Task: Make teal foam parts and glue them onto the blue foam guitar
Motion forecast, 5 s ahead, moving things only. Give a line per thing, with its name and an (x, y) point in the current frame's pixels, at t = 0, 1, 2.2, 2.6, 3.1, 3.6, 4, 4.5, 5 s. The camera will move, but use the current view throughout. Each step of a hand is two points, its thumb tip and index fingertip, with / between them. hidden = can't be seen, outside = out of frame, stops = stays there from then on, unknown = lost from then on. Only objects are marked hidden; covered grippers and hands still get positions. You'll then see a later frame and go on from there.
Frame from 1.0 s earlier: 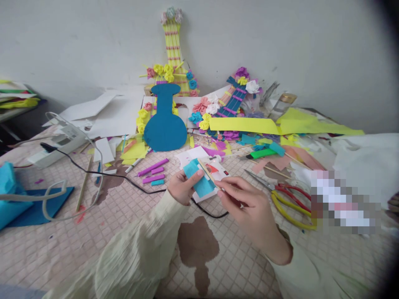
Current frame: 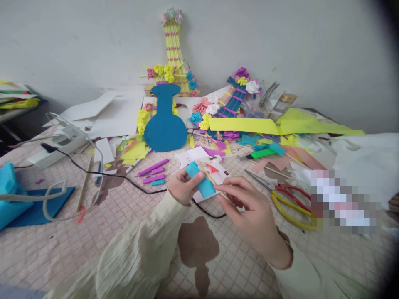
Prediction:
teal foam piece: (201, 179) (207, 185) (208, 184) (204, 177) (209, 180) (211, 178) (214, 170) (223, 177) (222, 179)
thin wooden stick: (213, 181) (257, 163) hidden hidden (257, 185) stops
left hand: (205, 173)/(202, 169) (213, 179)/(214, 170) (215, 181)/(213, 174) (210, 175)/(209, 175) (224, 190)/(217, 186) (219, 188)/(212, 181) (215, 182)/(209, 178) stops
right hand: (223, 195)/(215, 190) (258, 165)/(254, 159) (219, 180)/(218, 184) (214, 174)/(211, 171) (221, 178)/(219, 174) (221, 182)/(220, 179) (220, 184)/(221, 184) (216, 202)/(211, 173) (213, 204)/(212, 171)

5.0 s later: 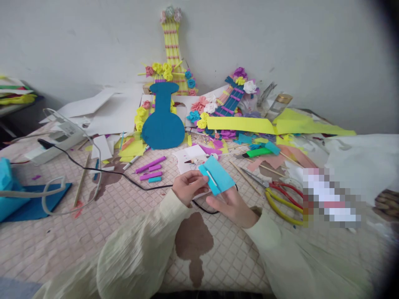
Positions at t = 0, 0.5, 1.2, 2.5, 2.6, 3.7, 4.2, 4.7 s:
teal foam piece: (216, 175) (213, 181) (213, 180) (211, 181) (211, 181) (213, 177) (213, 177) (211, 173)
right hand: (207, 199)/(207, 168) (210, 202)/(208, 169) (205, 209)/(203, 172) (208, 204)/(202, 176) (212, 197)/(203, 175) (220, 178)/(220, 184) (221, 178)/(221, 184) (266, 180)/(266, 177)

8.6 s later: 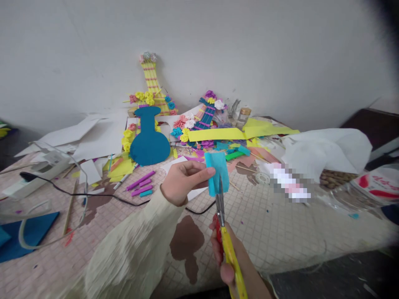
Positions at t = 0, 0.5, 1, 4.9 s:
left hand: (218, 170)/(207, 173) (218, 170)/(208, 172) (218, 169)/(209, 173) (223, 176)/(213, 177)

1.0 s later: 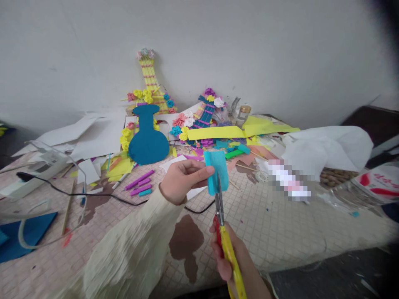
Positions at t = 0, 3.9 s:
left hand: (216, 168)/(208, 172) (222, 175)/(212, 176)

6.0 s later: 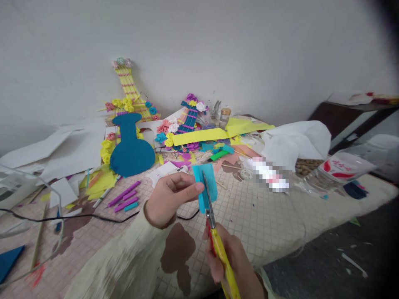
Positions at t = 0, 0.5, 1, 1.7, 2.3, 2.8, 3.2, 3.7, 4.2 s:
teal foam piece: (204, 186) (206, 188) (206, 189) (206, 189) (203, 186) (200, 181) (159, 165) (122, 173) (167, 178)
scissors with red and yellow handles: hidden (214, 228) (215, 227) (215, 226) (213, 218) (211, 222) (234, 217) (252, 209) hidden
narrow teal foam offcut: hidden hidden hidden hidden hidden (206, 179) (162, 164) (132, 174) (132, 175)
left hand: (206, 187)/(197, 187) (207, 187)/(197, 188) (209, 189)/(198, 190) (211, 189)/(198, 191) (206, 184)/(197, 186) (202, 177)/(199, 179) (159, 161)/(158, 164) (134, 171)/(128, 171) (166, 176)/(169, 174)

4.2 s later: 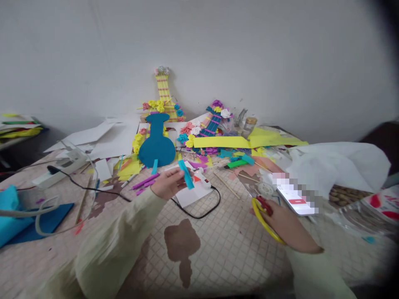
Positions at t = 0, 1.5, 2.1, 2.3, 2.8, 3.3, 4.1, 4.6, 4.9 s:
teal foam piece: (186, 174) (194, 189) (194, 187) (189, 186) (193, 195) (190, 194) stops
left hand: (186, 172)/(187, 171) (191, 190)/(189, 186) (191, 187)/(193, 183) (189, 184)/(191, 185) (192, 187)/(193, 191) (190, 185)/(189, 193) (190, 185)/(189, 191) (187, 183)/(187, 186) (190, 184)/(191, 188)

